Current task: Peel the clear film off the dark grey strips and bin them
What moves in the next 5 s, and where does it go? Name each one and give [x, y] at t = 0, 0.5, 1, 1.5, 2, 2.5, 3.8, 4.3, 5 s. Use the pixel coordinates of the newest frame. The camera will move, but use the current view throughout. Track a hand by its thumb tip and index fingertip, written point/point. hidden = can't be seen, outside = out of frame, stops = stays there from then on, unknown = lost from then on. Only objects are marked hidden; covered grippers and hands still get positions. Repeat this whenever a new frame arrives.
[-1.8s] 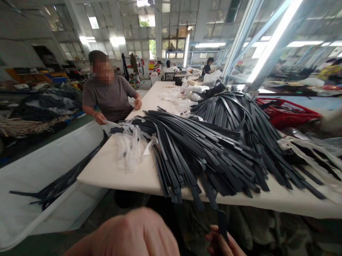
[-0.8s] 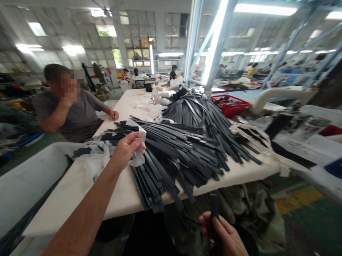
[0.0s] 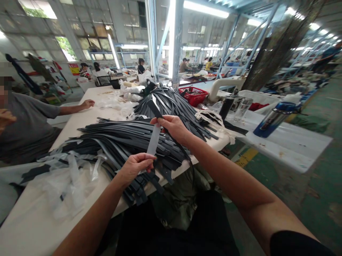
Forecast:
dark grey strip: [179, 144] [165, 124] [164, 130] [166, 143] [158, 167] hidden [163, 158] [165, 166] [169, 187]
clear plastic film sleeve: [153, 142] [144, 131] [133, 142] [133, 139] [134, 135] [142, 134] [145, 150] [142, 142] [149, 143]
left hand: [154, 160]/[156, 159] [143, 162]/[145, 164] [123, 168]/[126, 165] [119, 164]/[122, 162] [129, 163]/[132, 164] [138, 161]/[141, 161] [150, 190]/[150, 197] [145, 167]/[144, 171] [158, 172]/[157, 174]
right hand: [155, 119]/[151, 123] [148, 101]/[142, 106] [150, 102]/[147, 106] [144, 113]/[144, 116] [131, 152]/[128, 155] unknown

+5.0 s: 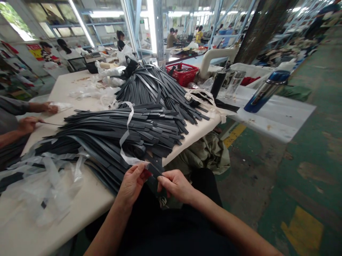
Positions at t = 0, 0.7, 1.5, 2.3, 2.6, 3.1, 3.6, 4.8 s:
dark grey strip: [159, 178] [157, 186] [155, 186] [158, 196] [158, 193] [157, 200] [141, 175] [152, 166]
clear plastic film sleeve: [125, 136] [114, 135] [123, 143] [119, 138] [116, 146] [120, 151] [97, 125] [128, 130]
left hand: [145, 165]/[145, 166] [133, 168]/[136, 169] [150, 182]/[153, 184] [153, 189]/[157, 190] [161, 196]/[164, 198] [161, 206]/[165, 205] [107, 135]/[114, 133] [142, 149]/[144, 152]
right hand: [159, 178]/[159, 193] [163, 193]/[164, 203] [159, 191]/[163, 205] [164, 205]/[165, 216] [161, 200]/[163, 211] [165, 203]/[167, 210] [150, 191]/[144, 193] [154, 176]/[161, 189]

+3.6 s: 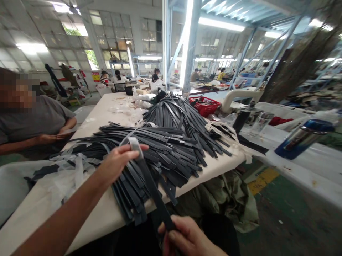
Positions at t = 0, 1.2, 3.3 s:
dark grey strip: [159, 201] [167, 194] [180, 190]
clear plastic film sleeve: [134, 143] [152, 150] [184, 179]
left hand: [140, 153]/[143, 151] [161, 173]/[160, 175] [180, 201]/[182, 199]
right hand: [166, 223]/[156, 224] [168, 206]/[172, 225] [203, 200]/[191, 200]

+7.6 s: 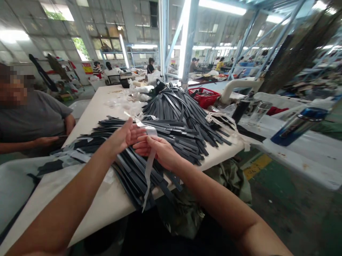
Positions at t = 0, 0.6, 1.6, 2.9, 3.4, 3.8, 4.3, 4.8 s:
clear plastic film sleeve: [151, 146] [152, 160] [105, 124] [138, 147] [141, 150] [141, 152] [140, 154] [137, 165]
dark grey strip: hidden hidden [169, 145] [209, 214] [176, 195] [187, 205] [183, 217] [180, 215]
left hand: [134, 115]/[142, 126] [155, 178]/[157, 175] [72, 82]/[79, 90] [165, 171]/[162, 172] [157, 176]/[156, 178] [160, 177]/[159, 179] [163, 194]/[164, 194] [171, 204]/[172, 203]
right hand: [144, 135]/[138, 141] [144, 132]/[140, 136] [162, 143]/[163, 140] [237, 244]/[230, 232] [181, 198]/[177, 201] [189, 208]/[186, 211] [192, 228]/[190, 234] [193, 230]/[194, 245]

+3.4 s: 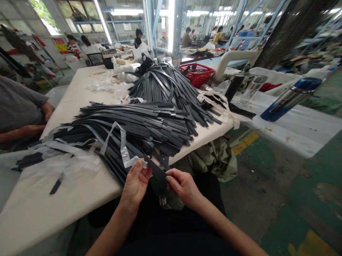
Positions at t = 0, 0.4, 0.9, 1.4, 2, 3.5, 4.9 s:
clear plastic film sleeve: [122, 135] [123, 137] [123, 139] [119, 151] [118, 130] [144, 128] [147, 139]
dark grey strip: [163, 176] [173, 184] [170, 194] [166, 193] [156, 188] [170, 174] [171, 178]
left hand: [142, 160]/[142, 161] [146, 160]/[146, 162] [149, 176]/[151, 176] [156, 185]/[159, 183] [128, 147]/[132, 149] [162, 157]/[163, 157] [171, 172]/[173, 173]
right hand: [167, 178]/[164, 181] [175, 187]/[173, 189] [178, 203]/[176, 208] [179, 205]/[180, 216] [174, 208]/[168, 212] [176, 185]/[176, 196] [179, 189]/[178, 202]

